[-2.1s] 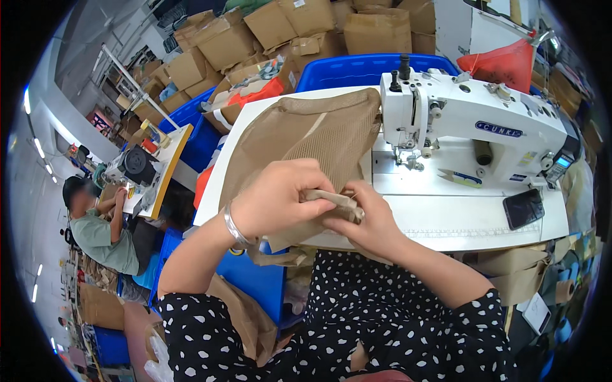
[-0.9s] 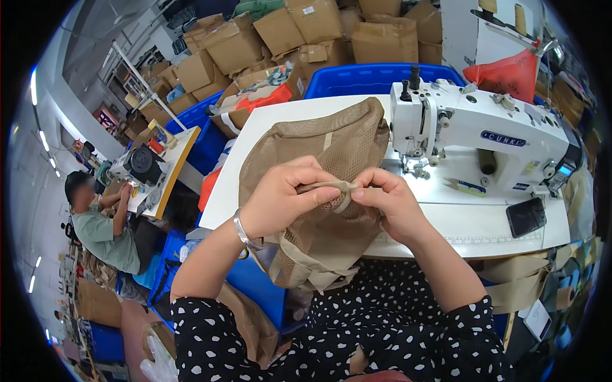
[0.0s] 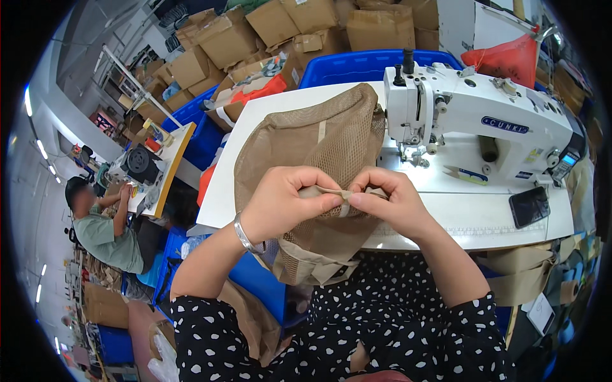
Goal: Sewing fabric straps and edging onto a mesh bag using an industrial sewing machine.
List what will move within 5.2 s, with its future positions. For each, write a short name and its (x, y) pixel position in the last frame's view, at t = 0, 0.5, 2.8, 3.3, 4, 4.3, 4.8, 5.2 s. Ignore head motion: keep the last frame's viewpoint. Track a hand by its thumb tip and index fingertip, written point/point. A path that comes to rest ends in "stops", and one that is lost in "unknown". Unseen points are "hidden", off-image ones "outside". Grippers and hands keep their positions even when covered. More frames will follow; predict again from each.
tan mesh bag with fabric edging: (306, 167) (308, 165) (307, 150) (311, 148) (324, 149) (325, 148) (308, 143) (227, 157)
left hand: (337, 202)/(334, 198) (341, 199)/(337, 197) (374, 191)/(380, 179) (380, 197)/(387, 177) (384, 188)/(398, 176) (384, 189)/(395, 178) (316, 208)/(330, 193) (156, 186)/(147, 164)
right hand: (351, 201)/(352, 201) (353, 195)/(354, 193) (427, 170)/(419, 172) (403, 191)/(391, 174) (407, 185)/(403, 177) (402, 188)/(404, 181) (367, 200)/(360, 178) (239, 203)/(237, 190)

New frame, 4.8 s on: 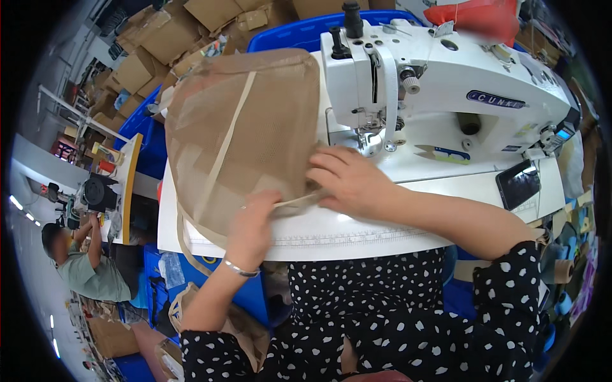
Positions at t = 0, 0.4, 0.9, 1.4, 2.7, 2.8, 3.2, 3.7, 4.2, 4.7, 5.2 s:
tan mesh bag with fabric edging: (244, 143) (152, 192) (255, 230) (264, 222) (260, 203) (257, 201) (249, 198) (262, 186) (265, 172) stops
left hand: (268, 217)/(281, 197) (93, 251)/(78, 233) (337, 161)/(337, 158) (354, 158)/(354, 152) (300, 213)/(308, 196) (311, 209)/(320, 192) (345, 182)/(354, 169) (327, 146)/(329, 131) (349, 154)/(346, 139) (355, 169)/(361, 151) (359, 174)/(361, 153)
right hand: (325, 196)/(313, 174) (182, 233)/(178, 218) (341, 263)/(326, 257) (365, 201)/(347, 185) (371, 192)/(356, 175) (370, 193)/(358, 178) (368, 199)/(357, 185) (365, 196)/(359, 181) (379, 181)/(371, 165) (383, 177)/(375, 159) (383, 168)/(377, 155)

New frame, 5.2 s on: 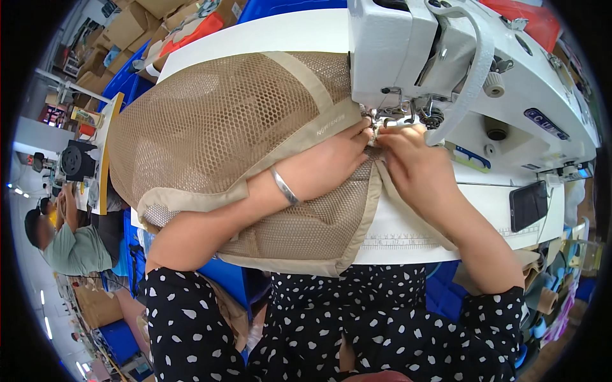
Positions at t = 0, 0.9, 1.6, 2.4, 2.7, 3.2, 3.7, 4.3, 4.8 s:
left hand: (364, 159)/(369, 135) (349, 191)/(369, 160) (356, 197)/(370, 163) (361, 195)/(371, 157) (364, 201)/(363, 172) (363, 193)/(371, 154) (365, 192)/(370, 152) (368, 183)/(371, 145) (371, 179)/(372, 141)
right hand: (392, 156)/(388, 139) (392, 155)/(396, 149) (387, 153)/(388, 148) (390, 166)/(384, 153) (391, 166)/(384, 152) (393, 158)/(384, 146) (392, 155)/(385, 142) (392, 151)/(382, 134) (392, 150)/(385, 137)

